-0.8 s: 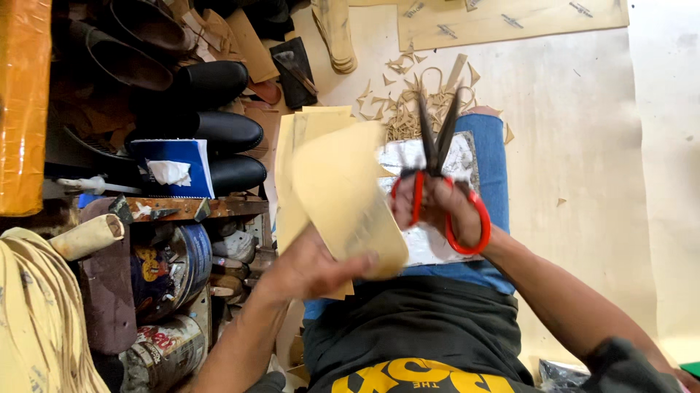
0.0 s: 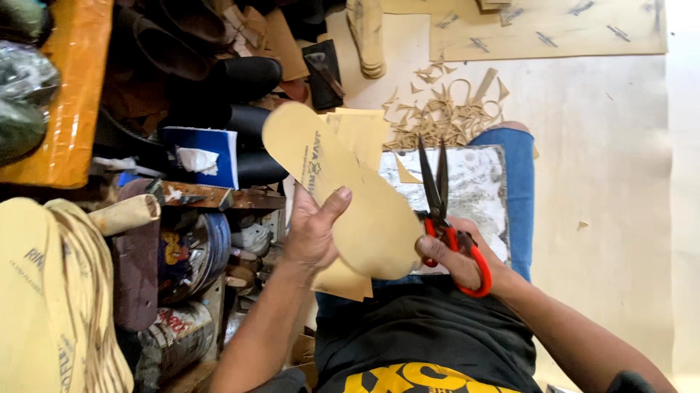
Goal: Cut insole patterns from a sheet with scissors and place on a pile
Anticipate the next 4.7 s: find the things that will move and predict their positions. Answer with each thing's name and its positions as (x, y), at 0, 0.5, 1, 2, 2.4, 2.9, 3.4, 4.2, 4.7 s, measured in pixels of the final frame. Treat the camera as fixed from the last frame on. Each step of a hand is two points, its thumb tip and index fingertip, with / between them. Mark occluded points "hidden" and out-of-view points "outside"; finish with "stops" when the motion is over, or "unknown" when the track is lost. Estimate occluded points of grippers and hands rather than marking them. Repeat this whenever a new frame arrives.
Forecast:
red-handled scissors: (440, 218) (424, 243) (423, 250) (425, 244) (419, 236) (418, 229) (431, 219) (463, 244) (486, 249)
tan insole cutout: (341, 191) (352, 195) (351, 204) (379, 232) (384, 227) (394, 220) (397, 224) (400, 259) (399, 274)
left hand: (347, 194)/(330, 159) (367, 205)/(356, 171) (367, 212)/(353, 177) (393, 240)/(379, 193) (375, 203)/(375, 183) (385, 203)/(384, 190) (392, 192)/(392, 196) (410, 231)/(410, 233) (410, 247)/(415, 248)
right hand: (418, 245)/(419, 255) (410, 263)/(413, 248) (415, 265)/(426, 271) (412, 255)/(418, 263) (410, 249)/(419, 256) (407, 243)/(415, 250) (419, 236)/(428, 242) (460, 264)/(467, 272) (487, 262)/(503, 272)

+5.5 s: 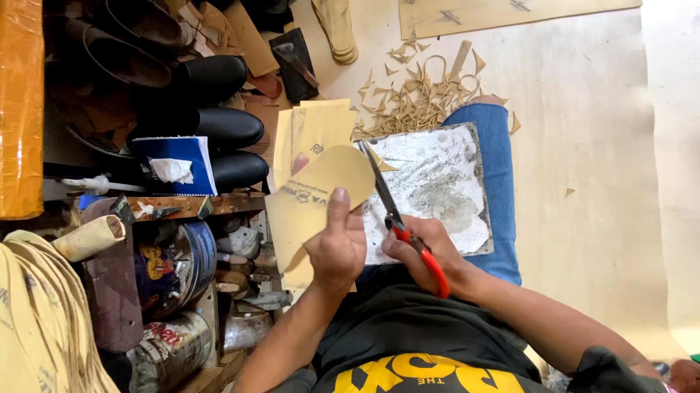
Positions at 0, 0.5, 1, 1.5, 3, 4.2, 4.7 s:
red-handled scissors: (397, 224) (389, 203) (391, 204) (393, 208) (415, 228) (403, 231) (397, 220)
tan insole cutout: (312, 202) (312, 199) (311, 198) (308, 198) (303, 198) (308, 169) (324, 181)
left hand: (338, 192)/(297, 156) (337, 190)/(298, 155) (333, 191)/(299, 154) (335, 197)/(309, 151) (324, 200)/(315, 173) (334, 204)/(319, 166) (356, 213)/(347, 177)
right hand: (388, 238)/(393, 249) (376, 221)/(376, 217) (380, 222)/(380, 226) (384, 227)/(385, 231) (412, 250)/(421, 254) (394, 243)/(411, 250) (386, 232)/(380, 232)

